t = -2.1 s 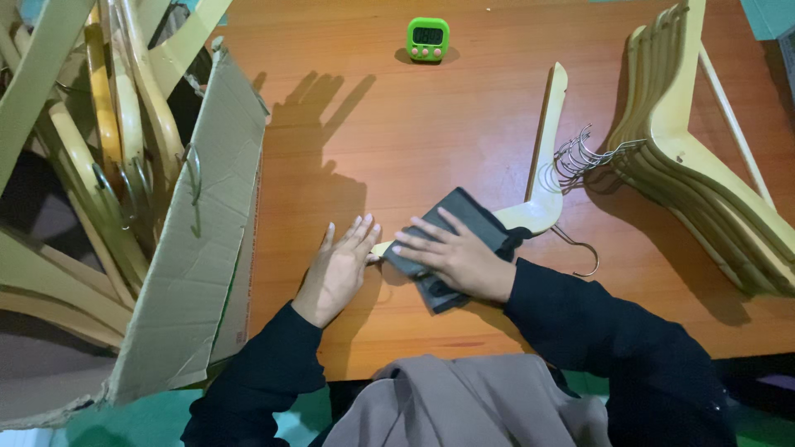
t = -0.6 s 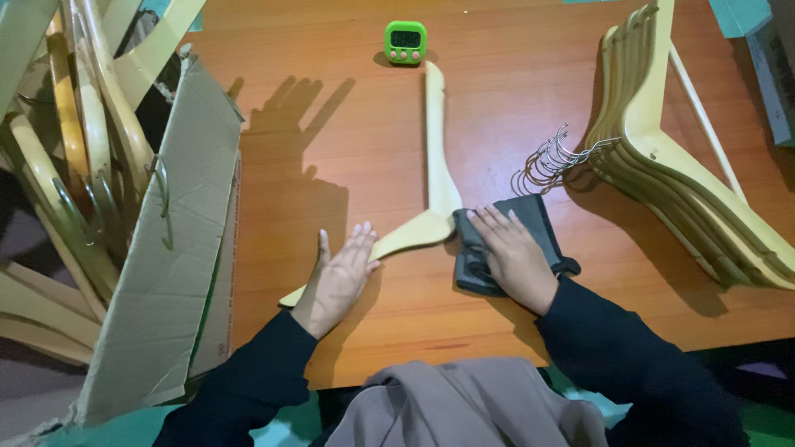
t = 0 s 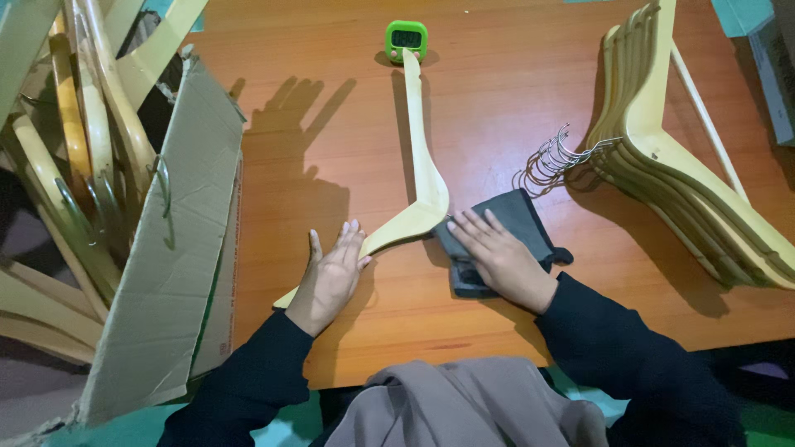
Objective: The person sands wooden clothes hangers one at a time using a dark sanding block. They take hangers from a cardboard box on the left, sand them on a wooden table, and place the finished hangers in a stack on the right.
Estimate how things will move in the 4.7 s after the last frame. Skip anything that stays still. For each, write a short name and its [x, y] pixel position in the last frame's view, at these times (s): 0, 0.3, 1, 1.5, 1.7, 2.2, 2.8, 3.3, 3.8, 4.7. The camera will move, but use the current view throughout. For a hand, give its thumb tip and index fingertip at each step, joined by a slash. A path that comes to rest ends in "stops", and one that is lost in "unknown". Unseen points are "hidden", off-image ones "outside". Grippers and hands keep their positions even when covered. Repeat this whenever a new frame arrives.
pale wooden hanger: [430, 211] [432, 211] [434, 214] [446, 216] [435, 190] [393, 163] [389, 184] stops
dark gray sanding cloth: [497, 243] [511, 240] [497, 247] [520, 226] [549, 214] [513, 201] [502, 227] [530, 245] [522, 236] [514, 235]
left hand: [368, 259]/[359, 231] [367, 260]/[360, 232] [368, 263]/[360, 233] [369, 263]/[362, 229] [352, 254]/[354, 224] [329, 243]/[332, 242] [346, 248]/[344, 213] [339, 248]/[341, 213] [344, 246]/[341, 213] [335, 249]/[343, 213]
right hand: [479, 256]/[456, 222] [494, 242]/[473, 209] [485, 255]/[458, 222] [530, 224]/[532, 186] [566, 208]/[570, 171] [496, 192]/[491, 162] [480, 232]/[460, 199] [491, 259]/[482, 208] [487, 244]/[472, 203] [477, 246]/[462, 204]

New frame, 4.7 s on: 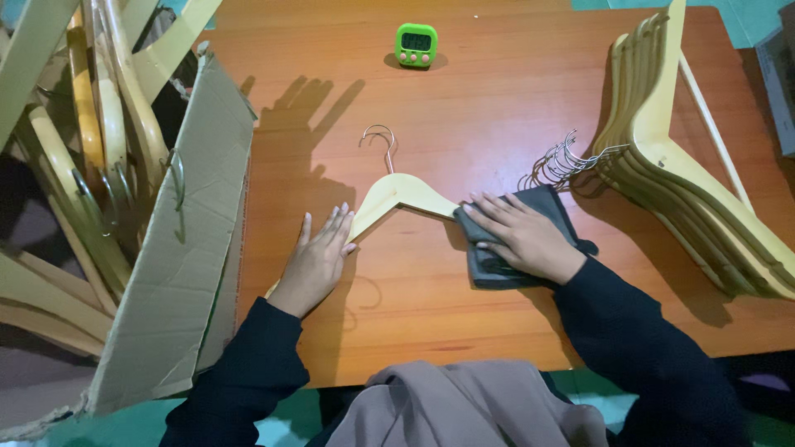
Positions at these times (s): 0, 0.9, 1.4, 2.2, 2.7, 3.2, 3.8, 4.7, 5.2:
pale wooden hanger: [397, 189] [396, 190] [393, 189] [381, 199] [402, 195] [378, 212] [414, 197] [424, 191] [383, 222]
dark gray sanding cloth: [519, 237] [498, 233] [455, 215] [440, 210] [489, 235] [437, 212] [487, 233] [486, 233] [442, 216]
left hand: [340, 247]/[348, 212] [348, 247]/[347, 213] [348, 247]/[347, 213] [350, 248]/[350, 214] [354, 251]/[354, 219] [348, 251]/[356, 216] [351, 259]/[352, 226] [353, 257]/[350, 221] [356, 253]/[357, 219]
right hand: [482, 247]/[468, 205] [457, 241]/[449, 200] [415, 221]/[409, 181] [399, 215]/[392, 175] [452, 240]/[442, 201] [399, 223]/[388, 186] [450, 232]/[446, 193] [447, 233]/[444, 193] [400, 217]/[393, 183]

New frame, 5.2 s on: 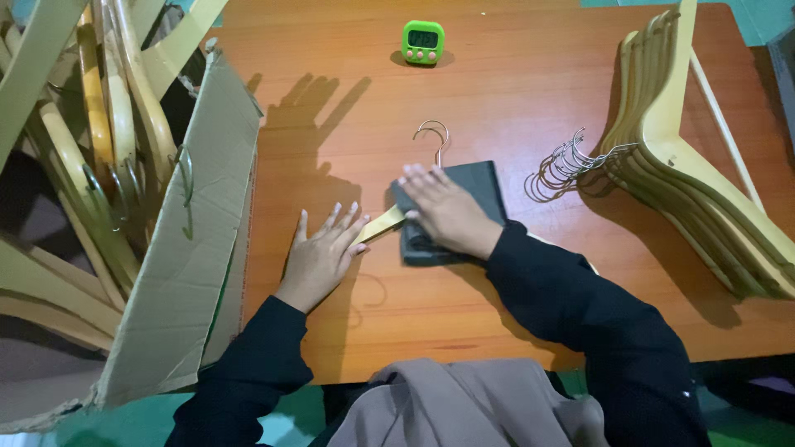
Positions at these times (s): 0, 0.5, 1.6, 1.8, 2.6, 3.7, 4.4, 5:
pale wooden hanger: [390, 219] [441, 183] [452, 184] [460, 188] [473, 192] [503, 204] [505, 202] [494, 203]
dark gray sanding cloth: [450, 214] [485, 236] [489, 238] [488, 243] [485, 246] [451, 243] [454, 248] [415, 244]
left hand: [363, 249]/[365, 216] [358, 252]/[344, 214] [353, 254]/[347, 219] [360, 256]/[356, 223] [363, 263]/[357, 223] [363, 268]/[356, 228] [356, 266]/[346, 228] [354, 268]/[346, 229]
right hand: [408, 214]/[401, 180] [446, 237]/[440, 198] [451, 238]/[444, 201] [448, 242]/[443, 204] [445, 252]/[437, 213] [413, 248]/[404, 212] [417, 262]/[406, 224] [380, 258]/[366, 221]

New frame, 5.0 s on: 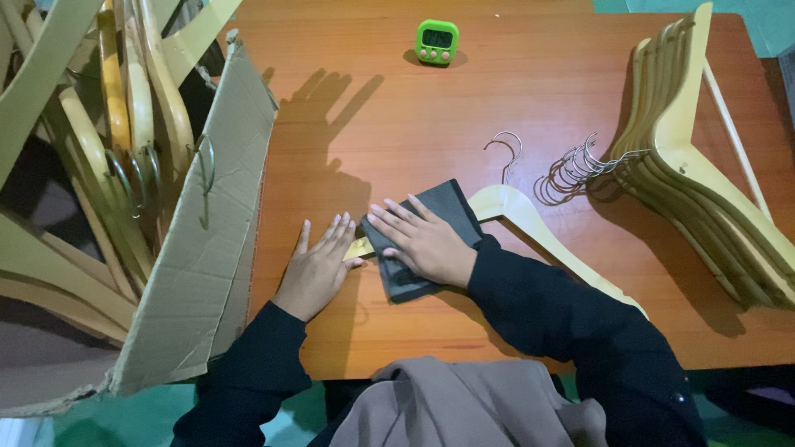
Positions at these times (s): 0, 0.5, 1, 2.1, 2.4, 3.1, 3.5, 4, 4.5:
pale wooden hanger: [502, 201] [502, 201] [502, 202] [504, 202] [504, 202] [425, 229] [472, 212] [397, 238] [413, 235]
dark gray sanding cloth: [422, 240] [447, 250] [415, 242] [407, 258] [394, 249] [488, 229] [518, 235] [456, 247] [468, 210]
left hand: [360, 262]/[352, 224] [347, 262]/[344, 226] [347, 262]/[344, 227] [339, 259]/[342, 232] [337, 262]/[337, 240] [338, 260]/[340, 231] [337, 262]/[337, 230] [398, 262]/[382, 218] [393, 265]/[385, 223]
right hand: [387, 253]/[373, 216] [407, 263]/[396, 224] [377, 254]/[366, 217] [370, 275]/[355, 236] [354, 258]/[344, 222] [452, 223]/[449, 186] [490, 219]/[496, 184] [423, 240]/[419, 204] [446, 215]/[417, 194]

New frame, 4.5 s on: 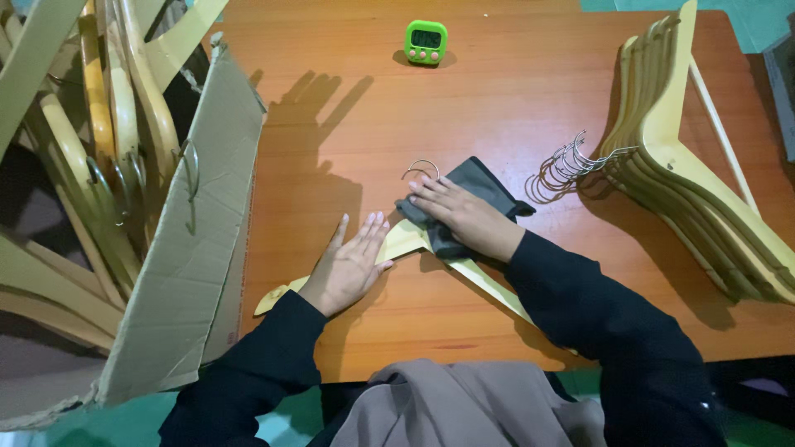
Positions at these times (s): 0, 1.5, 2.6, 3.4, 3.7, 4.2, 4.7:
pale wooden hanger: [411, 233] [425, 232] [426, 159] [397, 215] [398, 214] [455, 181] [606, 139]
dark gray sanding cloth: [466, 207] [474, 188] [539, 205] stops
left hand: [391, 263]/[383, 222] [392, 263]/[386, 223] [366, 223]/[343, 176] [378, 237]/[361, 201] [364, 235]/[362, 203] [394, 219]/[370, 175] [519, 177]/[497, 123]
right hand: [443, 213]/[414, 192] [454, 189]/[431, 164] [479, 224]/[480, 211] [456, 253]/[454, 218] [451, 253]/[461, 221] [511, 232]/[526, 205] [660, 197]/[683, 172]

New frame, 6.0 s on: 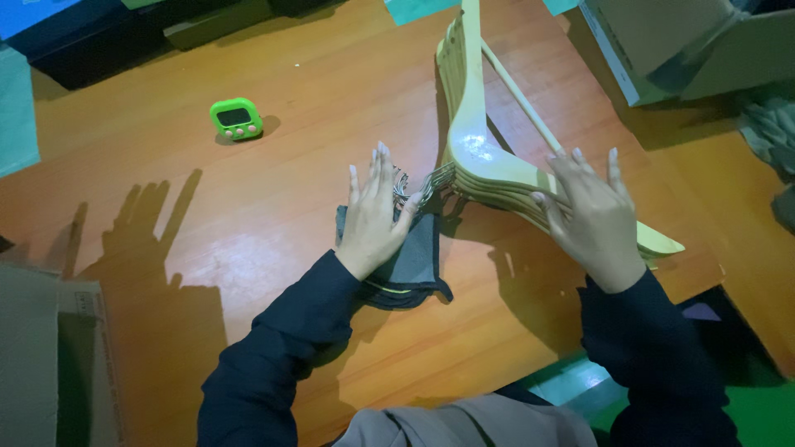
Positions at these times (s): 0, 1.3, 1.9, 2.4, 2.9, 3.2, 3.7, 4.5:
pale wooden hanger: [473, 151] outside stops
pale wooden hanger: outside outside outside outside outside outside [155, 158] [318, 255]
left hand: [418, 199]/[380, 148] [222, 335]/[96, 295] [117, 350]/[19, 306] [42, 381]/outside outside outside [117, 371]/outside [256, 287]/[252, 259]
right hand: [540, 193]/[552, 162] [282, 272]/[255, 207] [80, 331]/outside [37, 355]/outside outside outside [221, 252]/[244, 251] [344, 334]/[329, 290]

